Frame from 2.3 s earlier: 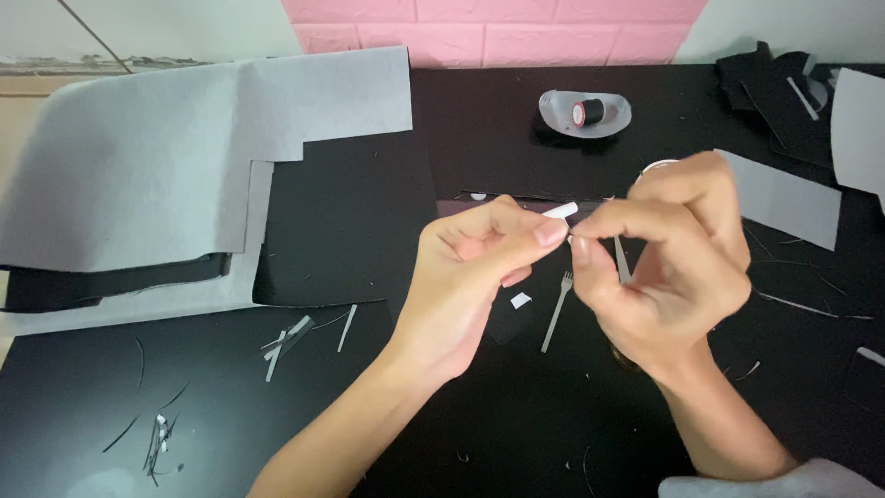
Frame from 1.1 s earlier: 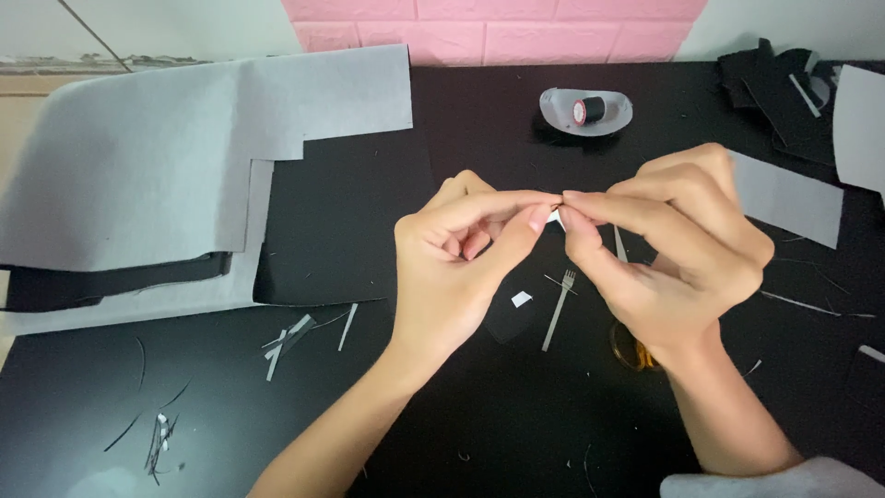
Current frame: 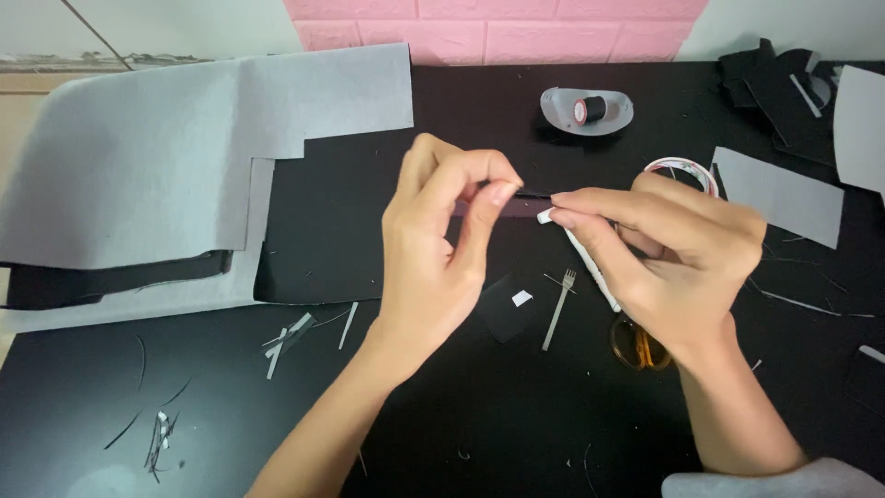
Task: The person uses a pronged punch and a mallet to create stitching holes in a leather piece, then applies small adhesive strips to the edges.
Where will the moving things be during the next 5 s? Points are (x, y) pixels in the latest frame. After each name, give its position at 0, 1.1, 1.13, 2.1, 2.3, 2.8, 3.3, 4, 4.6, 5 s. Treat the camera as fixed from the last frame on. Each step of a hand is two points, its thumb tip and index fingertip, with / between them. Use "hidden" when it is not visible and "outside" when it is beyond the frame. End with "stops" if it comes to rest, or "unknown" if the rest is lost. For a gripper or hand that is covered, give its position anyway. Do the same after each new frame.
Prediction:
small black leather piece with white tab: (509, 308) (509, 308) (509, 308) (509, 308) (504, 310) (509, 313) (577, 273) hidden hidden hidden
sewing needle: (560, 282) (560, 282) (560, 282) (560, 282) (560, 282) (588, 253) (629, 209) (603, 234) (581, 254) (587, 229)
left hand: (501, 182)/(517, 186) (488, 177)/(498, 189) (488, 177)/(498, 190) (507, 308)/(494, 271) (506, 310)/(492, 281) (502, 273)/(501, 247) (523, 214)/(506, 143) (573, 268)/(573, 250) (526, 222)/(527, 222) (468, 178)/(473, 178)
right hand: (556, 200)/(565, 199) (556, 207)/(556, 200) (557, 208)/(557, 200) (677, 243)/(666, 228) (571, 276)/(570, 253) (568, 275)/(569, 267) (641, 216)/(642, 209) (589, 274)/(589, 270) (621, 256)/(619, 263) (629, 239)/(623, 252)

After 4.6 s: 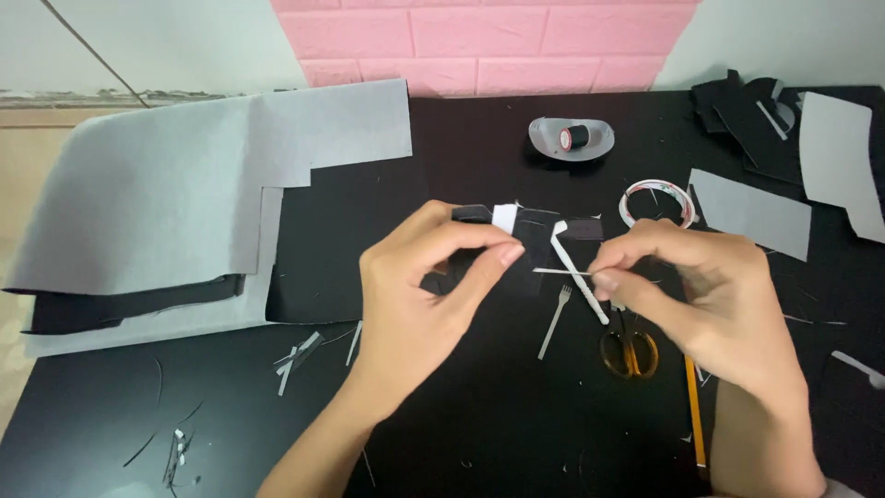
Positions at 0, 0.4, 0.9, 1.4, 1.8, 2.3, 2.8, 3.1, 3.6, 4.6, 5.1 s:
small black leather piece with white tab: hidden (475, 201) hidden hidden (530, 202) hidden (525, 233) (501, 227) (513, 251) (510, 263) (514, 284)
sewing needle: (564, 273) (568, 251) (562, 277) (545, 268) (544, 257) (542, 266) (548, 257) (550, 264) (554, 276) (585, 270) (590, 329)
left hand: (514, 247)/(515, 247) (465, 212)/(469, 211) (534, 274)/(529, 260) (524, 262)/(521, 261) (515, 255)/(514, 251) (522, 263)/(523, 259) (526, 277)/(494, 204) (514, 269)/(487, 197) (537, 279)/(511, 222) (528, 276)/(536, 290) (545, 313)/(541, 350)
right hand: (599, 274)/(597, 280) (605, 258)/(600, 270) (591, 280)/(593, 286) (553, 287)/(563, 266) (570, 285)/(573, 230) (557, 275)/(557, 262) (564, 258)/(569, 265) (579, 263)/(581, 272) (571, 271)/(588, 285) (604, 260)/(601, 255) (637, 312)/(597, 307)

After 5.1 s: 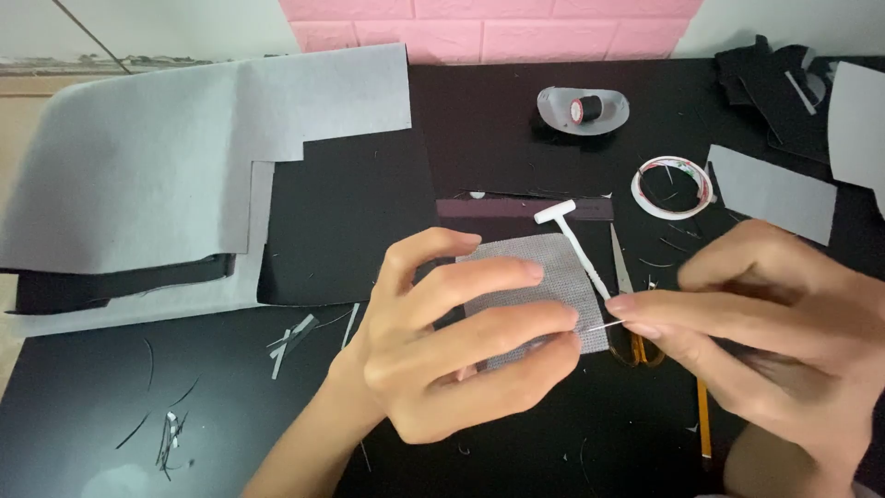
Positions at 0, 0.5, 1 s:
small black leather piece with white tab: (532, 297) (542, 302) (556, 304)
sewing needle: (604, 325) (608, 332) (627, 235)
left hand: (558, 311)/(552, 352) (572, 326)/(557, 354) (565, 331)/(567, 341)
right hand: (659, 308)/(614, 302) (666, 350)/(624, 312) (657, 243)/(639, 236)

